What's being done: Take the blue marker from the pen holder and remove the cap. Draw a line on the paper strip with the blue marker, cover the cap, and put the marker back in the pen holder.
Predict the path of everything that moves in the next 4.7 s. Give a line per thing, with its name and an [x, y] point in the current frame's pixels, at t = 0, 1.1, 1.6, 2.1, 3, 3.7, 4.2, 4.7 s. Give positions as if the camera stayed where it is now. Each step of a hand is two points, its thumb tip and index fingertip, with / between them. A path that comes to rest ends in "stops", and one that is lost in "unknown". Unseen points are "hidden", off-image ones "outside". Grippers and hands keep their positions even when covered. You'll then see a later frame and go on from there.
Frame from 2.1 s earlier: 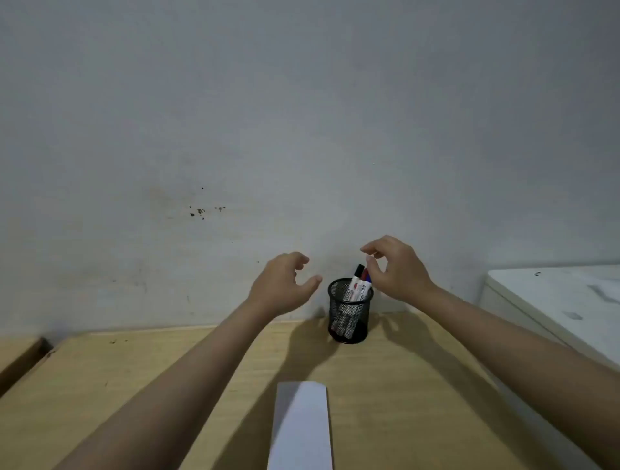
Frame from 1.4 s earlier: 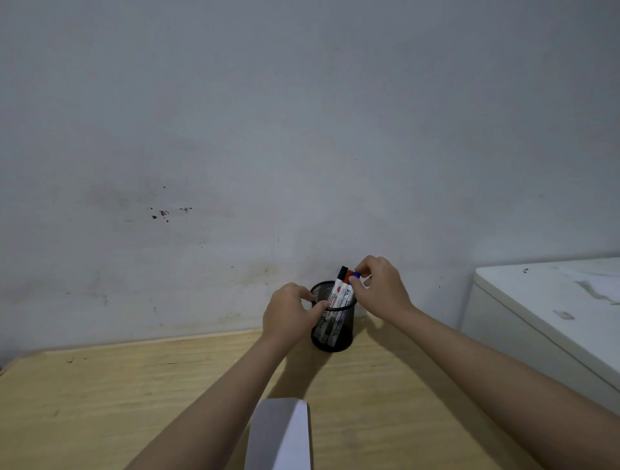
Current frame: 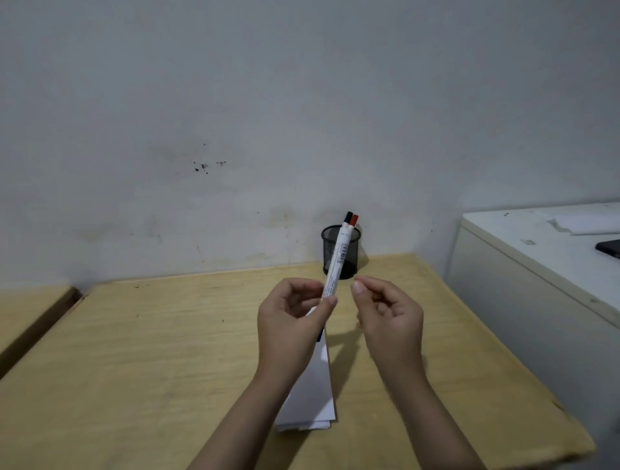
blue marker with white barrel: [333, 276] [383, 282] [405, 291] [365, 280] [316, 299] [313, 297] [317, 295] [317, 293]
blue marker cap: [319, 334] [326, 325] [257, 317] [259, 306] [258, 306] [258, 306] [258, 306] [254, 302]
left hand: [334, 298]/[322, 287] [328, 328]/[336, 331] [258, 321]/[258, 314] [257, 311]/[257, 295] [306, 361]/[290, 335] [306, 358]/[288, 339] [306, 359]/[288, 337] [265, 304]/[262, 296]
right hand: [353, 284]/[352, 276] [364, 280]/[357, 287] [379, 283]/[381, 291] [340, 273]/[344, 279] [292, 295]/[302, 301] [290, 297]/[302, 303] [294, 293]/[305, 300] [295, 284]/[305, 297]

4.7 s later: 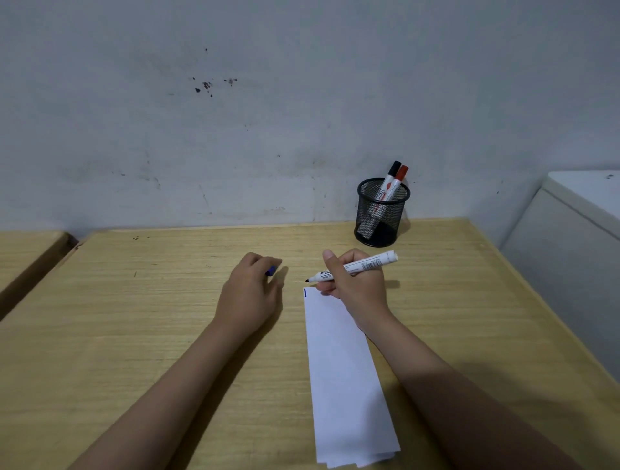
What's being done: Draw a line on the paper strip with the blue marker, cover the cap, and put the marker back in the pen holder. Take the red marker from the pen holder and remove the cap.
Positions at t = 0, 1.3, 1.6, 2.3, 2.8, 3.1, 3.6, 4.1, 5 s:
blue marker with white barrel: [353, 267] [417, 261] [344, 263] [461, 155] [396, 201] [391, 199] stops
red marker with white barrel: [386, 202] [386, 202] [386, 202] [386, 202] [386, 202] [386, 202] [403, 164] [364, 191] [425, 234]
blue marker cap: [271, 270] [328, 265] [285, 261] [496, 109] [413, 170] [403, 170] stops
red marker cap: [402, 172] [402, 172] [402, 172] [402, 172] [402, 172] [402, 172] [427, 138] [398, 243] [354, 274]
left hand: [285, 274]/[281, 263] [322, 263]/[321, 262] [279, 255]/[280, 256] [368, 190]/[358, 189] [381, 193]/[366, 189] [381, 193]/[364, 189] [381, 197]/[371, 188] [379, 201]/[383, 185] [361, 276]/[369, 278]
right hand: [324, 253]/[336, 271] [352, 229]/[386, 259] [328, 253]/[346, 296] [473, 126]/[500, 89] [406, 177]/[411, 166] [397, 177]/[407, 169] [421, 144]/[421, 127] [395, 249]/[408, 244] [396, 222]/[385, 254]

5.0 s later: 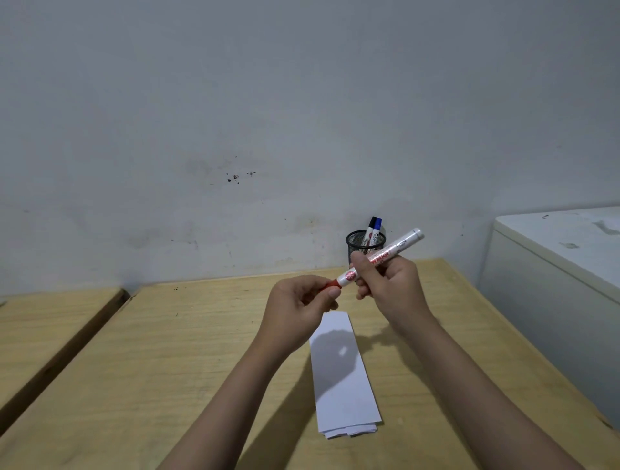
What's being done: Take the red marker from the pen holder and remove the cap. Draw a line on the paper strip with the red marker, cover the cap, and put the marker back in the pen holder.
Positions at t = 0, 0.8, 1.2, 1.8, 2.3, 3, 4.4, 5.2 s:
red marker with white barrel: [376, 259] [394, 245] [377, 267] [348, 283] [340, 298] [339, 298] [352, 272] [335, 257]
red marker cap: [331, 286] [298, 295] [298, 303] [297, 302] [297, 302] [297, 302] [311, 280] [302, 269]
left hand: [336, 287]/[341, 288] [297, 295]/[300, 299] [302, 311]/[304, 308] [318, 335]/[306, 316] [318, 337]/[310, 318] [316, 337]/[310, 318] [308, 284]/[309, 277] [302, 269]/[301, 265]
right hand: [354, 251]/[352, 273] [378, 240]/[373, 254] [358, 266]/[359, 277] [319, 286]/[332, 287] [317, 298]/[328, 304] [322, 306]/[328, 307] [332, 256]/[337, 273] [327, 259]/[336, 275]

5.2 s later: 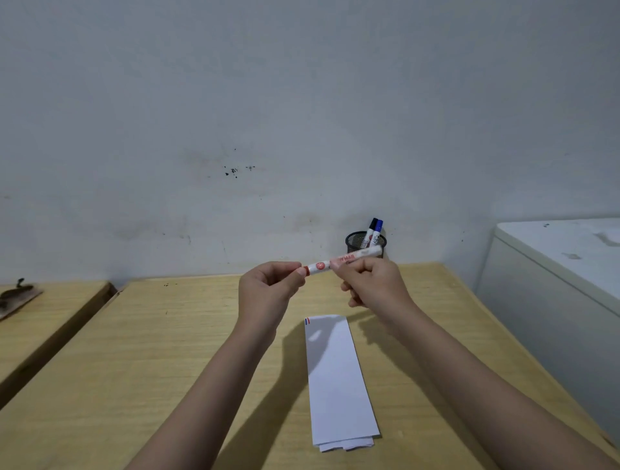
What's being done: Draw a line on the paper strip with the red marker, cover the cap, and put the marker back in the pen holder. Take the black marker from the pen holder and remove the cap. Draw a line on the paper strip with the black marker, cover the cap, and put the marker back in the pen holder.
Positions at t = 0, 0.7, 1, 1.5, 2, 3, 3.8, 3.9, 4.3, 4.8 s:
red marker with white barrel: [340, 261] [388, 215] [387, 215] [370, 247] stops
black marker with white barrel: [368, 235] [368, 235] [368, 235] [368, 235] [368, 221] [358, 234] [384, 229] [379, 239] [370, 267] [343, 288]
red marker cap: [303, 271] [393, 191] [396, 196] [382, 225] stops
black marker cap: [373, 224] [373, 224] [373, 224] [373, 224] [379, 204] [317, 264] [287, 289] [284, 291] [286, 304] [288, 305]
left hand: [304, 271]/[302, 267] [350, 226]/[339, 224] [360, 238]/[347, 230] [365, 242]/[352, 236] [366, 241]/[360, 232] [340, 255]/[331, 243] [298, 282]/[302, 285] [289, 292]/[292, 290] [292, 309]/[292, 311] [318, 337]/[305, 325]
right hand: [330, 262]/[338, 278] [392, 202]/[396, 179] [393, 205]/[397, 191] [374, 226]/[378, 217] [374, 202]/[376, 199] [355, 214]/[355, 230] [358, 227]/[355, 237] [353, 238]/[351, 249] [344, 271]/[343, 278] [315, 291]/[324, 294]

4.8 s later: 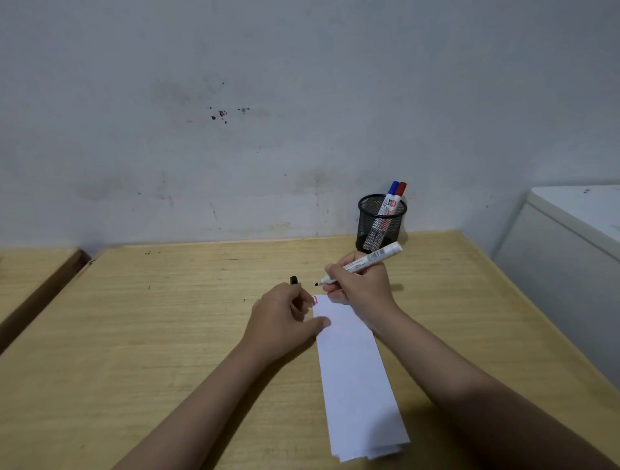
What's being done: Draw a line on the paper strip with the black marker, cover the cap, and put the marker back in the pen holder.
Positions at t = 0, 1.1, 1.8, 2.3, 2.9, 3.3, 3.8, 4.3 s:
black marker with white barrel: [359, 265] [354, 275] [365, 273] [354, 275] [386, 263] [396, 263] [390, 255] [375, 248]
black marker cap: [294, 281] [294, 281] [294, 281] [293, 281] [307, 259] [324, 267] [324, 248] [360, 195]
left hand: [330, 321]/[314, 306] [329, 320]/[316, 297] [330, 321]/[315, 300] [296, 286]/[302, 269] [303, 262]/[299, 256] [320, 277]/[320, 264] [324, 251]/[322, 240] [366, 198]/[349, 184]
right hand: [326, 266]/[337, 271] [325, 276]/[338, 284] [334, 264]/[343, 276] [333, 264]/[332, 268] [358, 249]/[356, 258] [358, 254]/[363, 264] [359, 244]/[341, 262] [363, 228]/[376, 195]

